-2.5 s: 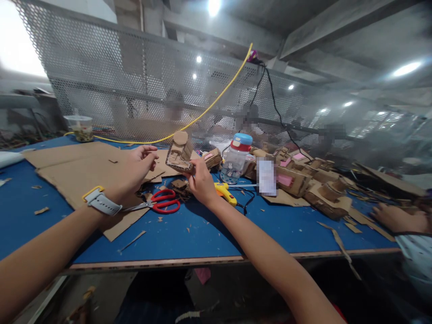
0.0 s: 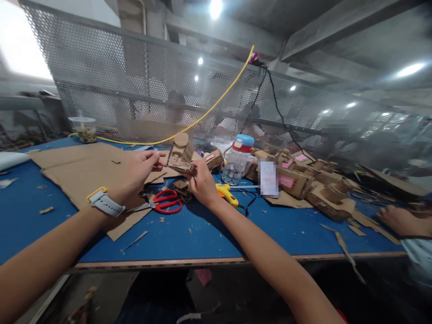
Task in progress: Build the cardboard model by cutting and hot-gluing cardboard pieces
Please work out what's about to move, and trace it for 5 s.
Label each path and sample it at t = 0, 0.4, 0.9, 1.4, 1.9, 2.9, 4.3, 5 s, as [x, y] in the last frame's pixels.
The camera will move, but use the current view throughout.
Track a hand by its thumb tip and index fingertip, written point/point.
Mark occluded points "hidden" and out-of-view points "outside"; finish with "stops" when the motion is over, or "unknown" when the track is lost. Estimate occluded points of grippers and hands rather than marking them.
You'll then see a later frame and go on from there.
left hand: [165, 152]/[168, 156] [176, 165]/[180, 154] [177, 168]/[178, 156] [172, 165]/[177, 156] [174, 164]/[179, 154] [171, 169]/[178, 156] [169, 160]/[179, 159] [170, 159]/[179, 159]
right hand: [189, 173]/[186, 167] [190, 174]/[186, 167] [190, 174]/[183, 170] stops

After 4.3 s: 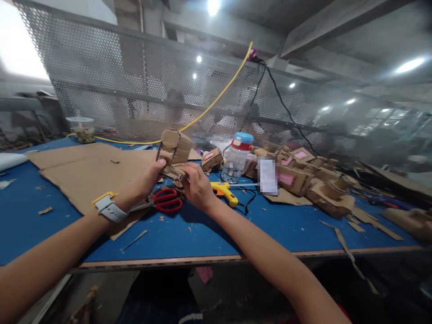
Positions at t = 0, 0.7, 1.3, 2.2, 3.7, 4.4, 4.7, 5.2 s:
left hand: [168, 159]/[178, 157] [169, 158]/[177, 158] [170, 158]/[182, 157] [162, 148]/[159, 155] [163, 154]/[156, 156] [165, 155]/[159, 158] [161, 150]/[155, 153] [157, 143]/[148, 146]

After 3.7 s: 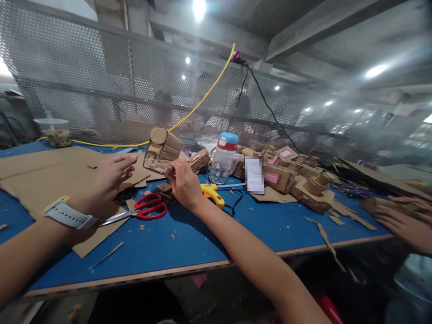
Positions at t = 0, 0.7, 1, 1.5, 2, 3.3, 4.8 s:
left hand: [141, 157]/[135, 159] [143, 157]/[138, 161] [138, 152]/[133, 156] [132, 145]/[124, 148] [134, 156]/[129, 153] [150, 163]/[160, 167] [146, 163]/[162, 166]

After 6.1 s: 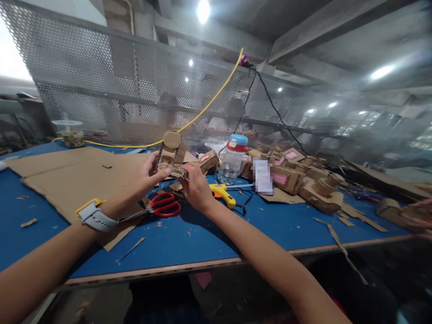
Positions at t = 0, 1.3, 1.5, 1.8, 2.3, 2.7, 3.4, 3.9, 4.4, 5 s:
left hand: [174, 168]/[171, 154] [165, 159]/[158, 153] [174, 169]/[164, 150] [173, 169]/[167, 149] [175, 170]/[167, 151] [174, 171]/[167, 153] [175, 170]/[166, 154] [172, 172]/[159, 148] [171, 174]/[172, 172] [173, 178]/[173, 176]

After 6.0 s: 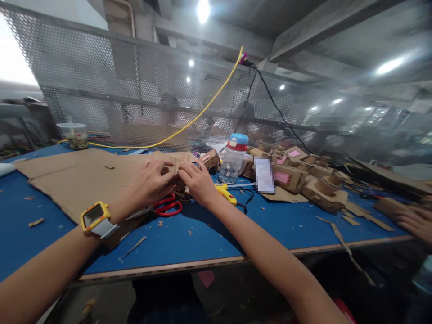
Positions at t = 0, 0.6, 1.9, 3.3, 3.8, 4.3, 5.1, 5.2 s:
cardboard model with round top: [172, 168] [171, 171] [120, 166] stops
red-handled scissors: [155, 207] [155, 207] [155, 207] [194, 189] [186, 190] [195, 180] [198, 189] [197, 188]
left hand: [174, 181]/[178, 176] [176, 189]/[173, 166] [134, 160]/[127, 154] [196, 182]/[218, 180] [174, 177]/[175, 165] [169, 192]/[163, 194] [183, 170]/[178, 168] [192, 164]/[185, 162]
right hand: [181, 176]/[175, 175] [183, 176]/[176, 175] [203, 162]/[201, 171] [194, 169]/[189, 169] [186, 197]/[185, 194] [201, 186]/[192, 185] [197, 182]/[190, 189] [198, 184]/[189, 188]

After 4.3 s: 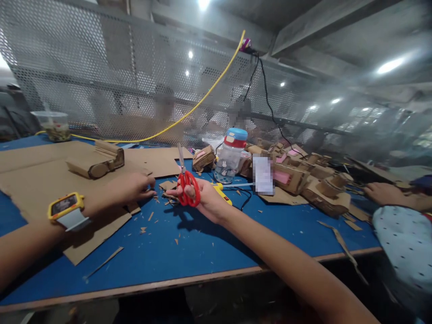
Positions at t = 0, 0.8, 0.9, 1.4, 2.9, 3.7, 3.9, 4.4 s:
red-handled scissors: [186, 180] [189, 189] [188, 188] [199, 198] [193, 217] [195, 214] [195, 213] [193, 210]
small cardboard scrap: hidden hidden hidden [198, 168] [190, 178] [189, 179] stops
left hand: [156, 192]/[150, 194] [170, 168]/[166, 166] [179, 162]/[173, 159] [199, 169]/[196, 166] [193, 178]/[189, 177] [192, 178]/[187, 176] stops
right hand: [188, 189]/[181, 186] [185, 184]/[179, 190] [186, 186]/[178, 189] [192, 190]/[182, 190] [187, 199]/[180, 208] [187, 196]/[184, 207] [186, 196]/[184, 208] [184, 199]/[186, 211]

